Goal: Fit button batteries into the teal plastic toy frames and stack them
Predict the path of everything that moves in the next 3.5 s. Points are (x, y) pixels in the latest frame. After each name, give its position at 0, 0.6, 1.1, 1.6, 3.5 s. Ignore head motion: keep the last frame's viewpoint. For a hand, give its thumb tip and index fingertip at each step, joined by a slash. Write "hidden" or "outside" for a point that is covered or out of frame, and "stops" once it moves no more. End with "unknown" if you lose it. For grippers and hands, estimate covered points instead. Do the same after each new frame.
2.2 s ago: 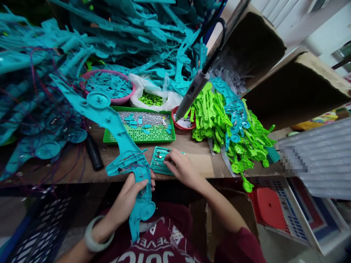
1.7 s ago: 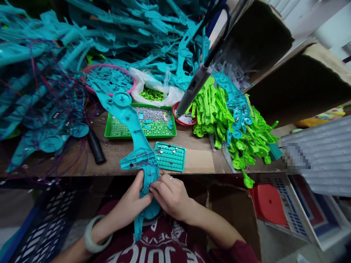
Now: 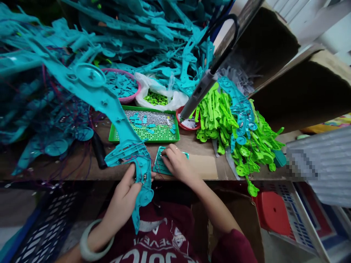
teal plastic bow-shaped toy frame: (127, 137) (146, 139) (164, 139) (161, 142) hidden
left hand: (143, 178)/(144, 162) (148, 182)/(147, 164) (163, 186)/(166, 171) (159, 190)/(164, 168) (173, 229)/(181, 227)
right hand: (163, 157)/(162, 158) (156, 182)/(154, 182) (158, 174)/(151, 169) (167, 176)/(170, 171) outside

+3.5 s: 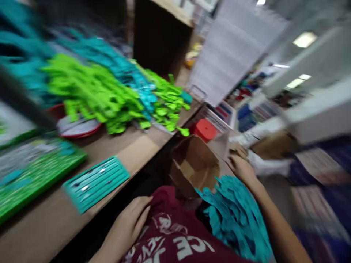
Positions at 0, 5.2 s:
left hand: (147, 209)/(153, 200) (169, 235)/(172, 222)
right hand: (220, 160)/(221, 161) (257, 218)/(259, 217)

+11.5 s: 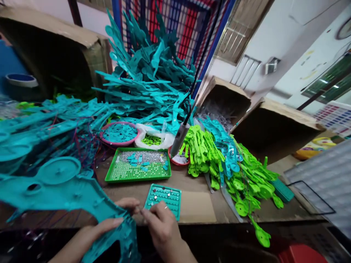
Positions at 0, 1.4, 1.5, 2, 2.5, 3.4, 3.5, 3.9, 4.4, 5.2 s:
teal plastic bow-shaped toy frame: (99, 205) (113, 192) (121, 194) (128, 193) (133, 192) (143, 189) (146, 190) (149, 193) (161, 187) (155, 189)
left hand: (126, 208)/(136, 193) (124, 222)/(126, 202) (124, 220)/(126, 207) (128, 219)/(130, 210) (132, 217)/(134, 209) (139, 215)/(140, 205) (139, 216)/(141, 206) unknown
right hand: (151, 215)/(141, 208) (148, 219)/(143, 221) (145, 230)/(140, 237) (144, 230)/(139, 235) (142, 228)/(138, 226) (141, 216)/(145, 209) (140, 216)/(143, 209) (142, 207)/(149, 211) (160, 200)/(162, 202) (200, 185)/(198, 184)

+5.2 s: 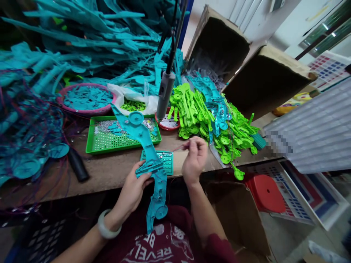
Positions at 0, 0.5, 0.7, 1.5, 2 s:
teal plastic bow-shaped toy frame: (150, 152) (134, 158) (127, 168) (86, 163) (90, 156)
left hand: (153, 169)/(148, 160) (141, 175)/(140, 170) (146, 186)/(148, 180) (123, 193)/(127, 184) (103, 182)/(129, 179)
right hand: (195, 142)/(193, 142) (207, 161)/(209, 157) (157, 187)/(152, 182) (148, 152)/(148, 156) (129, 207)/(129, 206)

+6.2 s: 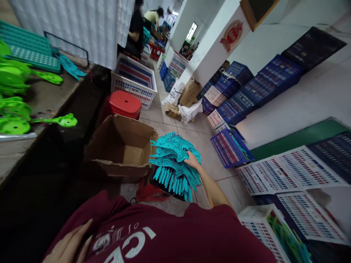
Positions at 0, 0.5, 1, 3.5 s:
teal plastic bow-shaped toy frame: (184, 152) (191, 134) (78, 174) outside
right hand: (182, 156)/(183, 153) (193, 143)/(190, 137) (120, 178)/(109, 152) (135, 146)/(134, 147)

